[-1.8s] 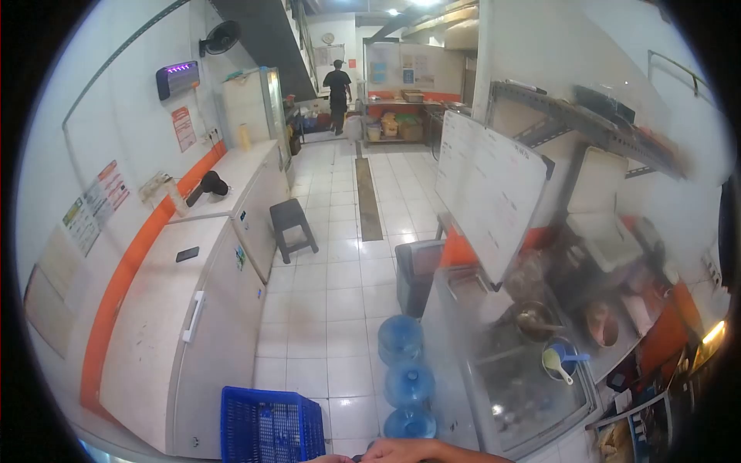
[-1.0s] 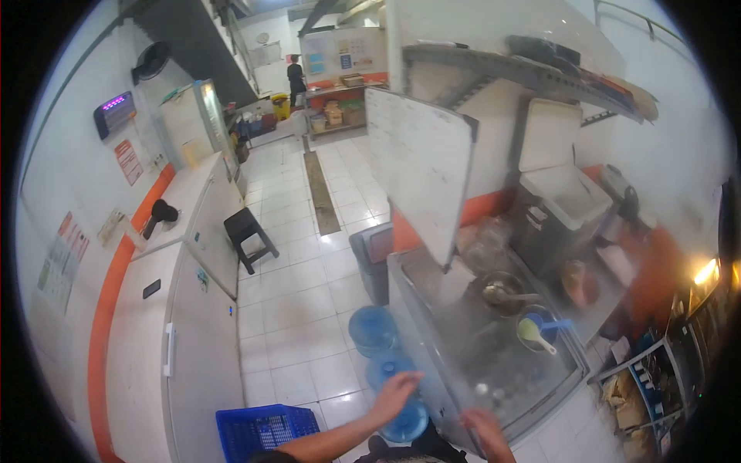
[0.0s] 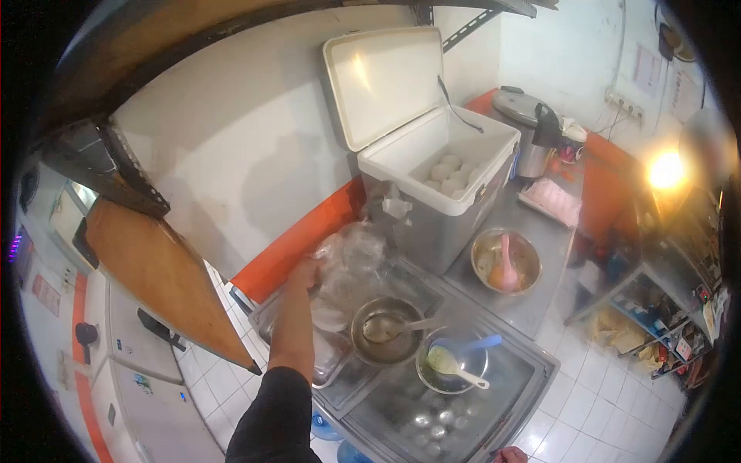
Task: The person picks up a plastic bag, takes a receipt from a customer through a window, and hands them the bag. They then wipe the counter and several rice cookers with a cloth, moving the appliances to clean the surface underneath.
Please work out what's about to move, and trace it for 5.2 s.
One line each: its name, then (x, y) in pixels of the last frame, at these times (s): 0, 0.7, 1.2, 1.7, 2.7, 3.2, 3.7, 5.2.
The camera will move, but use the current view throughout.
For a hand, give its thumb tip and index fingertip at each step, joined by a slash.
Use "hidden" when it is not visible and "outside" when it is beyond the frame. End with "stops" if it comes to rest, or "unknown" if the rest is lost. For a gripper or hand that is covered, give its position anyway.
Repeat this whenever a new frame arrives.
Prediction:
plastic bag with blue lettering: (330, 252) (291, 230) (430, 381) outside hidden hidden hidden hidden
left hand: (324, 257)/(322, 254) (269, 237)/(260, 238) (351, 399)/(375, 382) outside unknown
right hand: (507, 450)/(500, 452) (507, 462)/(500, 462) outside unknown

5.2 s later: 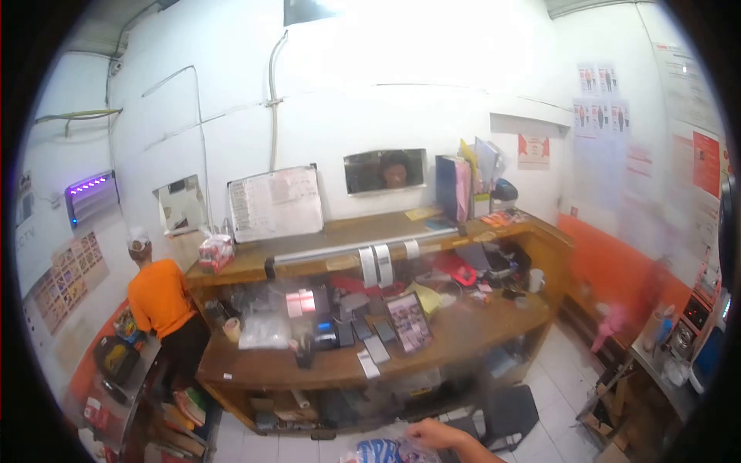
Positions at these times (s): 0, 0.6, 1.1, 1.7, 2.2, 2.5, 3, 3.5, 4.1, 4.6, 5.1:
plastic bag with blue lettering: (384, 448) (365, 334) (359, 240) (359, 218) (357, 221) (358, 222) (358, 223) (360, 223) (358, 221) (357, 218) (355, 211)
white paper receipt: hidden hidden hidden (397, 190) (398, 195) (398, 194) (393, 196) (389, 195) (376, 178) stops
left hand: (349, 453)/(350, 445) (354, 330)/(355, 323) (342, 236)/(344, 234) (342, 210)/(347, 213) (340, 213)/(346, 218) (341, 214)/(346, 219) (343, 214)/(348, 219) (344, 215)/(349, 220) (342, 213)/(347, 218) (339, 211)/(345, 215) (339, 207)/(337, 210)
right hand: (411, 440)/(406, 440) (370, 325)/(367, 317) (369, 228)/(367, 226) (397, 193)/(401, 193) (399, 200)/(402, 201) (398, 199)/(402, 200) (394, 200)/(398, 200) (392, 201)/(397, 201) (385, 204)/(385, 203) (380, 203)/(380, 206) (369, 205)/(368, 202)

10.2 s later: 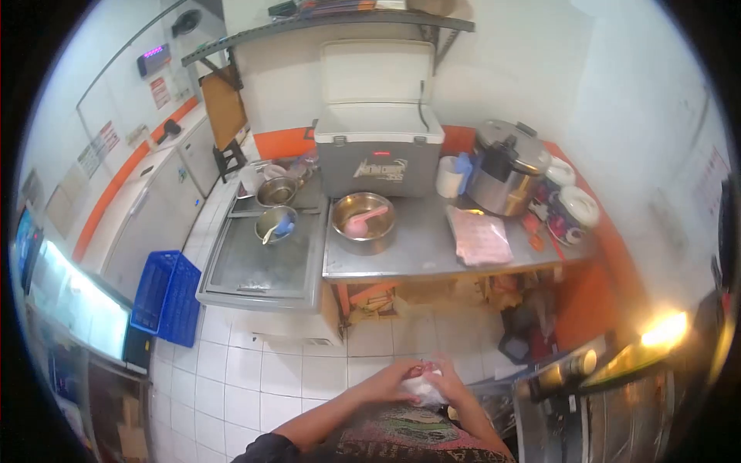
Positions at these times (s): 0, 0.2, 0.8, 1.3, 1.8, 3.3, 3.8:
plastic bag with blue lettering: (423, 385) (406, 306) (274, 134) (295, 148) stops
clear bag of plastic cups: (299, 170) (299, 170) (299, 170) (299, 170) (308, 162) (214, 25) (223, 22)
left hand: (417, 397)/(425, 364) (397, 314)/(389, 286) (277, 132)/(262, 127) (306, 169)/(296, 150) (303, 156)/(307, 160) (195, 27)/(198, 30) (200, 21)/(190, 23)
right hand: (426, 374)/(435, 353) (447, 305)/(454, 293) (434, 234)/(437, 236) (407, 227)/(413, 232) (393, 217)/(399, 223) outside (287, 2)/outside

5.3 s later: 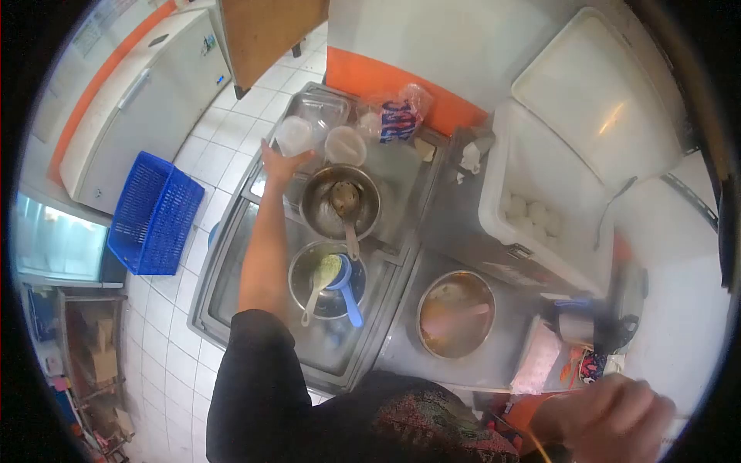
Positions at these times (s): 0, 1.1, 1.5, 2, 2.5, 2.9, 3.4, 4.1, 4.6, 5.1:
steel bowl with blue and green scoops: (328, 280) (328, 269) (347, 209) (343, 207) (362, 211) (376, 215) (391, 219) stops
steel bowl with pink ladle: (455, 314) (466, 319) (451, 312) (429, 314) (375, 204) (395, 181) (362, 151) (381, 170) stops
left hand: (310, 154)/(262, 141) (268, 268)/(265, 260) (300, 216)/(294, 211) (310, 227)/(307, 223) (343, 235)/(339, 219) (355, 222)/(351, 210) (291, 162)/(276, 157) (286, 187)/(270, 178) (469, 342)/(479, 330) (522, 362)/(517, 344)
right hand: outside (505, 360)/(504, 350) (476, 351)/(480, 350) (467, 351)/(470, 346) (401, 244)/(401, 241) (413, 226)/(416, 226) (440, 318)/(442, 307) (481, 357)/(479, 352) (524, 389)/(526, 387) (544, 368)/(549, 363)

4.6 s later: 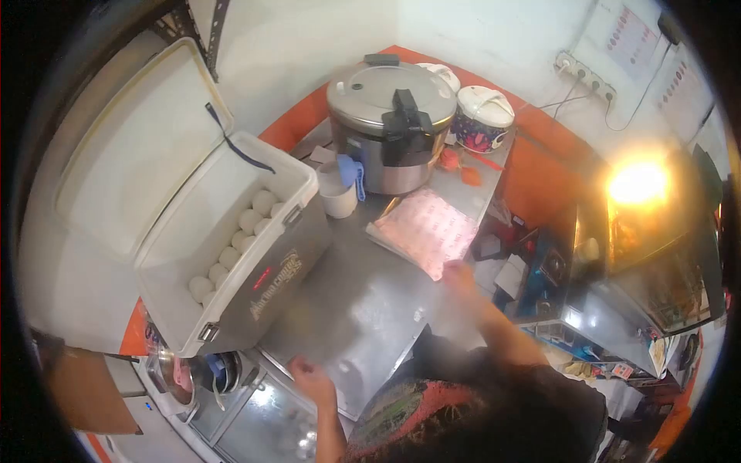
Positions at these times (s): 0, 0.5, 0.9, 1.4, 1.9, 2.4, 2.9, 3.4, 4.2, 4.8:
pack of pink wrapping papers: (424, 231) (421, 234) (388, 288) (344, 326) (333, 331) (352, 317) (358, 309) stops
blue rice paddle: (351, 175) (351, 175) (351, 175) (343, 171) (360, 293) (342, 330) (342, 330) (342, 330) (342, 330) hidden
orange square scraper: (471, 176) (471, 176) (471, 176) (471, 176) (471, 176) (471, 176) (488, 168) (483, 166) (354, 285) hidden
red round rice mold: (448, 159) (448, 159) (448, 159) (448, 159) (448, 159) (448, 159) (449, 155) (450, 190) (336, 353) hidden
left hand: (312, 367)/(302, 356) (415, 257)/(394, 258) (380, 314)/(359, 312) (349, 358)/(336, 359) (330, 361)/(314, 362) (349, 319)/(326, 315) (466, 164)/(465, 150) (461, 175)/(453, 169) (350, 336)/(325, 345) (409, 209)/(402, 203)
right hand: (443, 271)/(444, 265) (447, 216)/(446, 206) (431, 237)/(425, 231) (355, 184)/(359, 184) (368, 297)/(366, 288) (465, 192)/(469, 192) (483, 172)/(487, 170) (484, 172)/(482, 167) (377, 270)/(367, 266) (518, 204)/(514, 204)

